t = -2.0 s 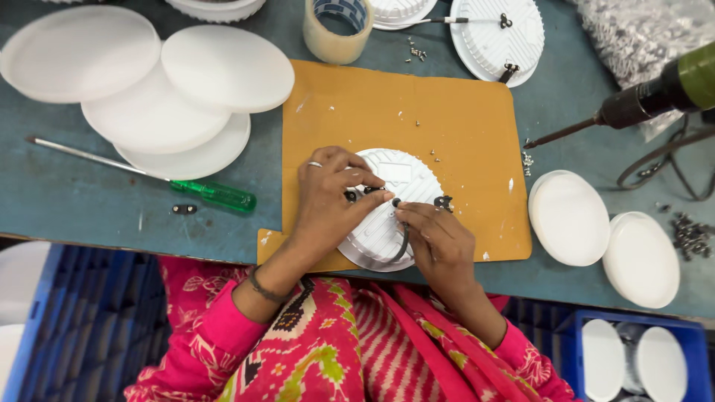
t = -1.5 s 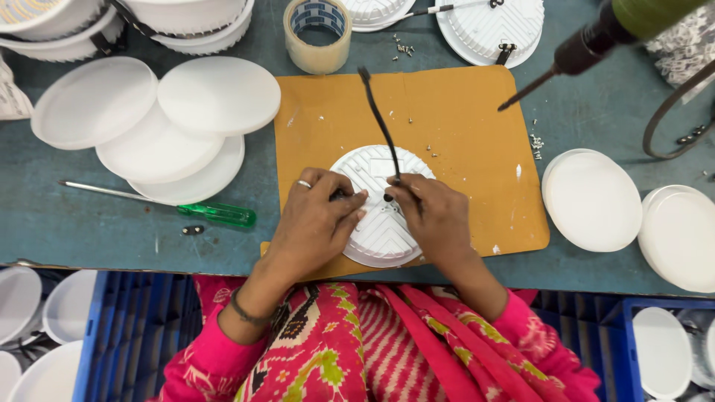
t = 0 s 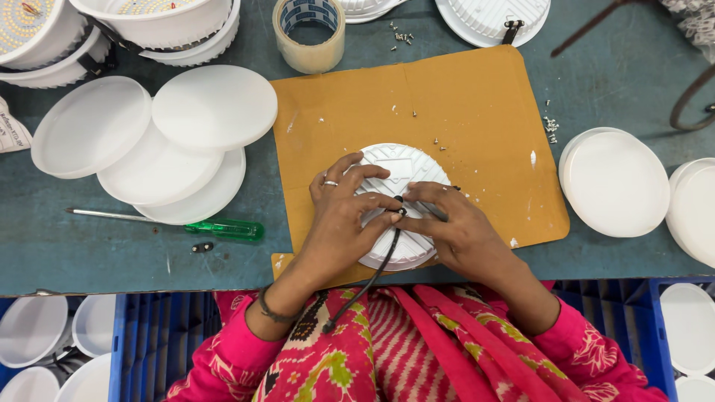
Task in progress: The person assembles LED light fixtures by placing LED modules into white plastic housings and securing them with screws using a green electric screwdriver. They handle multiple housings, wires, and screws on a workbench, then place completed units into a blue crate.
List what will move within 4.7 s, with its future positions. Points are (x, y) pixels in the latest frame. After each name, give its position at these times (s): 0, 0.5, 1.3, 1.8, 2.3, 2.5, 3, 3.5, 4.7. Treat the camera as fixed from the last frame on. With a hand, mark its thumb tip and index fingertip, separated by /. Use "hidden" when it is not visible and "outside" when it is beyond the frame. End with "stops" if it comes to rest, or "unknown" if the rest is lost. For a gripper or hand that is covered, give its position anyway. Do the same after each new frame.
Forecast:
green electric screwdriver: (609, 11) (609, 11) (622, 41) (632, 63) (597, 180) (587, 180) (590, 170) (575, 164) (598, 159)
left hand: (395, 220)/(397, 210) (399, 219)/(396, 215) (396, 210)/(396, 210) (396, 213)/(397, 209) (395, 215)/(397, 215) (395, 216)/(397, 216) (396, 216)/(397, 215) (397, 213)/(398, 212) (419, 256)/(396, 210)
right hand: (432, 223)/(399, 220) (457, 220)/(437, 221) unknown

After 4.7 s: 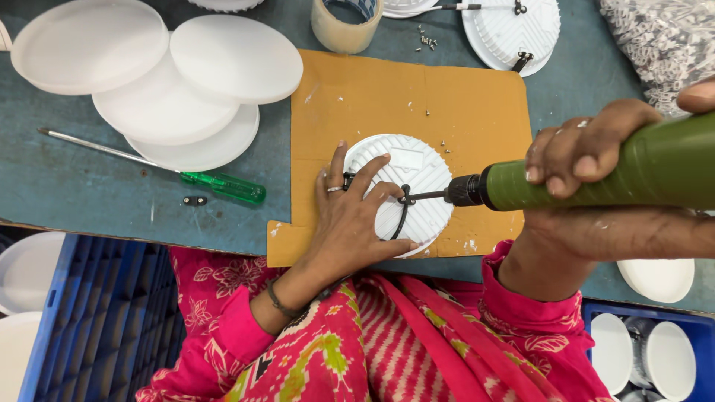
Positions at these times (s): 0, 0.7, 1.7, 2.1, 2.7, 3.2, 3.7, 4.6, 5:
round white light fixture with black cable: (394, 195) (397, 194) (396, 190) (396, 190) (388, 214) (393, 210) (375, 223) (18, 332) outside
green electric screwdriver: (592, 176) (567, 176) (508, 137) (533, 138) outside outside stops
small black cable clamp: (407, 200) (409, 202) (409, 201) (409, 200) (396, 218) (395, 211) (377, 223) hidden hidden
left hand: (410, 246)/(396, 199) (411, 248)/(402, 200) (415, 250)/(404, 196) (412, 250)/(403, 195) (350, 268)/(388, 232) (386, 271)/(413, 222) (353, 262)/(391, 233) unknown
right hand: outside/(634, 134) outside/(614, 170) (687, 201)/(606, 96) outside/(591, 91) outside outside outside (412, 323)/(383, 299) (391, 268)/(385, 268)

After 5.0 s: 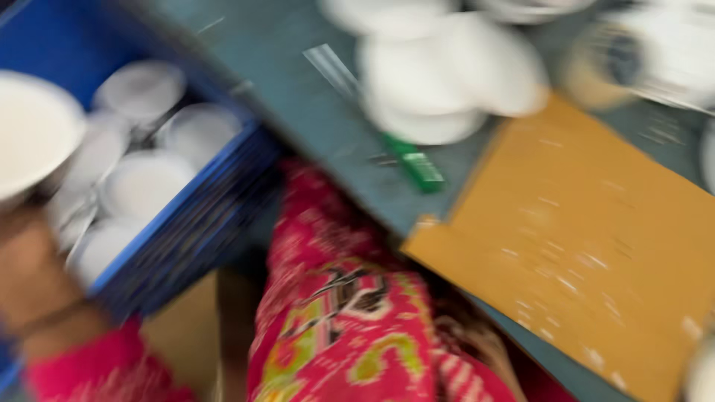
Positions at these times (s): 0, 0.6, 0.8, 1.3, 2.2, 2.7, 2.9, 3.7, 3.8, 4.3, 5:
round white light fixture with black cable: (25, 134) outside outside (29, 216) hidden hidden hidden hidden hidden hidden hidden
white housing with LED module: outside outside outside outside outside outside outside (517, 275) (519, 271) (510, 271) (512, 276)
left hand: outside outside outside (28, 213)/(23, 222) (162, 101)/(188, 138) outside outside (506, 220)/(516, 197) (510, 221)/(517, 192) (479, 363)/(490, 268) (478, 353)/(499, 280)
right hand: (451, 316)/(443, 311) (399, 238)/(396, 234) (384, 229)/(383, 225) (371, 217)/(374, 212) (453, 324)/(436, 296) (494, 365)/(489, 331) (498, 371)/(495, 335) (569, 324)/(613, 299) (570, 316)/(615, 298) (513, 318)/(534, 292) (514, 323)/(537, 294)

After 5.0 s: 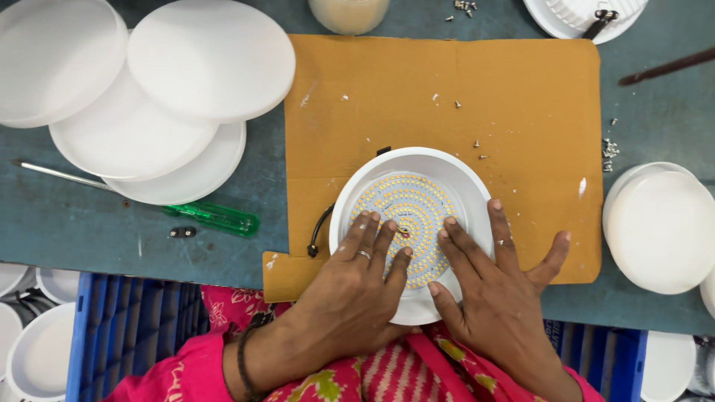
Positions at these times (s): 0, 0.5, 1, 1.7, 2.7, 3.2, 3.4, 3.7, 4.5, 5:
left hand: (414, 331)/(400, 247) (418, 340)/(404, 244) (420, 341)/(414, 232) (426, 338)/(425, 234) (421, 333)/(417, 215) (407, 320)/(417, 209) (412, 320)/(423, 207) (419, 313)/(426, 205) (394, 316)/(398, 255) (399, 338)/(396, 255)
right hand: (433, 282)/(445, 234) (433, 278)/(449, 231) (428, 288)/(451, 242) (418, 299)/(445, 251) (403, 324)/(430, 272) (402, 326)/(421, 279) (398, 331)/(416, 281) (390, 328)/(409, 293) (408, 315)/(439, 231) (403, 327)/(440, 236)

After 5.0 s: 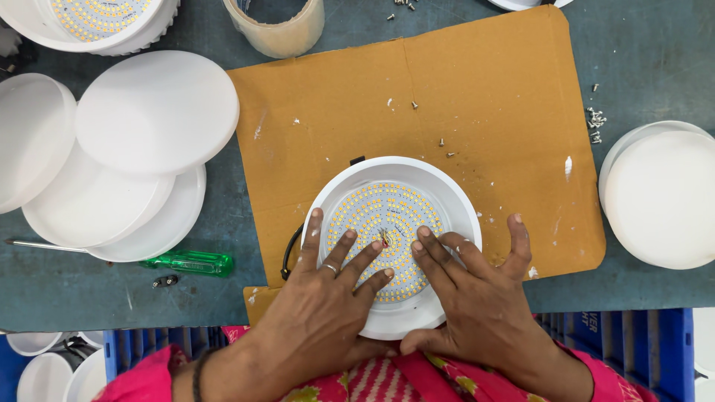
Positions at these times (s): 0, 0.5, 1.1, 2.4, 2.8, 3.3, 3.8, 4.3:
white housing with LED module: (391, 247) (390, 249) (383, 252) (404, 246) (407, 245) (408, 245) (409, 244) (415, 242)
left hand: (394, 356)/(382, 269) (377, 349)/(379, 273) (377, 345)/(374, 276) (416, 343)/(386, 272) (392, 317)/(385, 268) (393, 316)/(385, 266) (386, 314)/(383, 266) (380, 307)/(384, 267)
right hand: (394, 344)/(423, 243) (389, 358)/(420, 252) (388, 354)/(413, 244) (405, 345)/(424, 242) (397, 344)/(428, 244) (397, 342)/(430, 247) (396, 343)/(430, 248) (394, 351)/(435, 254)

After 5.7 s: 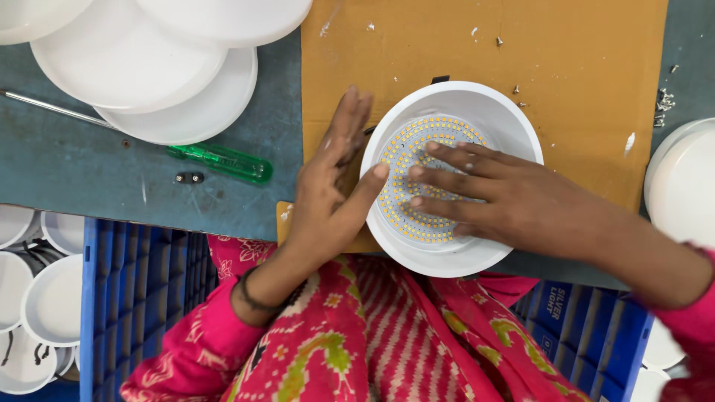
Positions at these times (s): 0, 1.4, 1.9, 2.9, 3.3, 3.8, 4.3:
left hand: (383, 167)/(353, 94) (383, 154)/(387, 109) stops
right hand: (462, 235)/(417, 203) (429, 241)/(398, 186) (424, 237)/(398, 183) (427, 242)/(396, 185) (426, 243)/(395, 185) (420, 239)/(398, 180) (414, 233)/(400, 174)

